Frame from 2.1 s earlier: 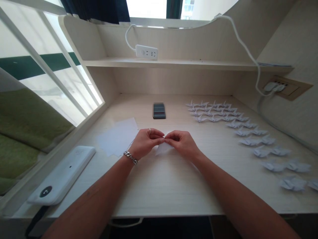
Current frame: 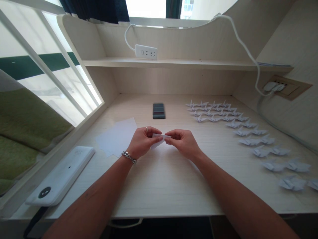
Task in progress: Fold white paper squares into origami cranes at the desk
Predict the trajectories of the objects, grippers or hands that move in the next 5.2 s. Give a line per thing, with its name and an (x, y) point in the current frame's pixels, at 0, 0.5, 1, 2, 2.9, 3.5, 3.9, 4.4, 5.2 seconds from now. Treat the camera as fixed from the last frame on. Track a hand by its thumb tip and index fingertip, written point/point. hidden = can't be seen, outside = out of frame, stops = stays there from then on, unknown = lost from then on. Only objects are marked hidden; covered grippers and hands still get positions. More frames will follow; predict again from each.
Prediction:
left hand: (165, 138)/(161, 135) (164, 138)/(161, 135) (163, 138)/(160, 134) (166, 142)/(163, 137) (159, 131)/(158, 126) (166, 137)/(161, 133) (158, 129)/(149, 126) (164, 137)/(159, 132) (163, 133)/(161, 135)
right hand: (164, 139)/(164, 136) (165, 137)/(165, 137) (169, 131)/(170, 136) (164, 139)/(167, 145) (164, 137)/(166, 142) (163, 139)/(166, 143) (170, 133)/(171, 137) (166, 138)/(167, 141) (167, 137)/(169, 140)

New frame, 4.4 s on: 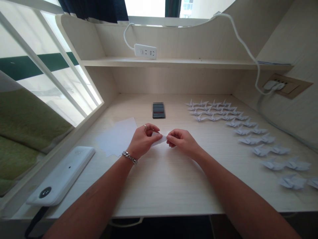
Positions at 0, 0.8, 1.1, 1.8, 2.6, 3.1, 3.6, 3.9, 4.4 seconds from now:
folded white origami paper: (160, 141) (160, 139) (162, 141) (154, 134) (158, 134) (163, 143) (169, 142) (171, 140) (168, 136)
left hand: (164, 136)/(160, 132) (163, 132)/(161, 135) (164, 134)/(163, 138) (154, 127)/(152, 130) (158, 127)/(155, 129) (165, 137)/(164, 140) (162, 139)/(163, 142) (162, 135)/(162, 138) (164, 136)/(163, 140)
right hand: (166, 137)/(167, 141) (167, 137)/(169, 140) (166, 138)/(166, 140) (171, 136)/(171, 138) (172, 136)/(172, 138) (168, 135)/(169, 138) (174, 131)/(175, 134) (175, 130)/(177, 133) (169, 134)/(169, 137)

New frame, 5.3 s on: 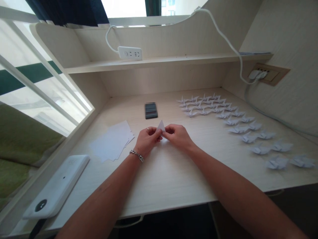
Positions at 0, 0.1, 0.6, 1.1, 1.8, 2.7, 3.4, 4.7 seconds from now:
folded white origami paper: (161, 128) (161, 128) (156, 130) (155, 130) (156, 129) (156, 129) (157, 130) (165, 135)
left hand: (164, 129)/(161, 132) (164, 130)/(161, 129) (160, 129)/(163, 129) (157, 127)/(158, 125) (157, 127)/(157, 122) (157, 128)/(155, 121) (160, 132)/(156, 122) (162, 134)/(161, 128)

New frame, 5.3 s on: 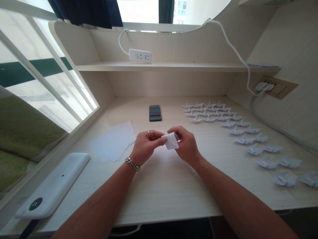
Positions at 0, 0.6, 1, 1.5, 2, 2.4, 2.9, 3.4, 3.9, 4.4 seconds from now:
folded white origami paper: (171, 141) (170, 141) (171, 141) (170, 142) (171, 142) (173, 139) (171, 140) (167, 136) (165, 134) (165, 134)
left hand: (168, 140)/(166, 137) (169, 142)/(167, 137) (166, 137)/(166, 135) (166, 137)/(164, 137) (166, 137)/(163, 137) (168, 139)/(166, 135) (167, 136)/(165, 135) (164, 134)/(161, 133) (166, 138)/(163, 134) (167, 136)/(162, 126)
right hand: (168, 139)/(168, 133) (167, 139)/(167, 136) (170, 139)/(169, 134) (167, 141)/(166, 136) (165, 140)/(166, 135) (165, 139)/(167, 133) (164, 140)/(167, 134) (171, 129)/(168, 129) (166, 135)/(169, 127) (166, 133)/(166, 129)

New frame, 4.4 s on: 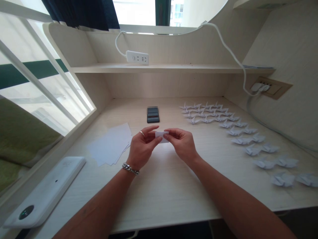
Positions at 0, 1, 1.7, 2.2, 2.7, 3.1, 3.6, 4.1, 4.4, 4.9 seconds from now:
left hand: (164, 138)/(159, 128) (163, 139)/(160, 131) (164, 139)/(159, 131) (162, 139)/(161, 135) (162, 138)/(161, 132) (162, 139)/(162, 133) (165, 139)/(163, 131) (165, 139)/(163, 131) (165, 139)/(164, 132) (166, 141)/(161, 132)

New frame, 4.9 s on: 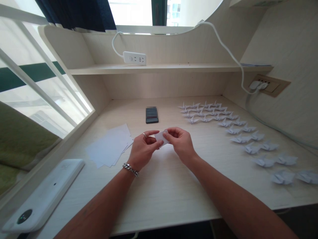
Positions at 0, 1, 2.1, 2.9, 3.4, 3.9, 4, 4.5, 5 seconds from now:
folded white origami paper: (162, 137) (164, 136) (162, 138) (162, 141) (158, 134) (158, 132) (157, 132) (158, 133) (160, 136)
left hand: (164, 141)/(160, 132) (166, 143)/(161, 146) (163, 140)/(159, 139) (165, 146)/(156, 151) (160, 138)/(157, 143) (161, 135)/(158, 139) (162, 135)/(158, 140) (161, 135)/(157, 142) (164, 138)/(159, 147)
right hand: (163, 134)/(164, 132) (163, 135)/(165, 133) (161, 138)/(164, 134) (161, 139)/(164, 132) (157, 141)/(161, 134) (161, 134)/(167, 129) (165, 132)/(170, 128) (170, 127)/(176, 125) (161, 137)/(164, 138)

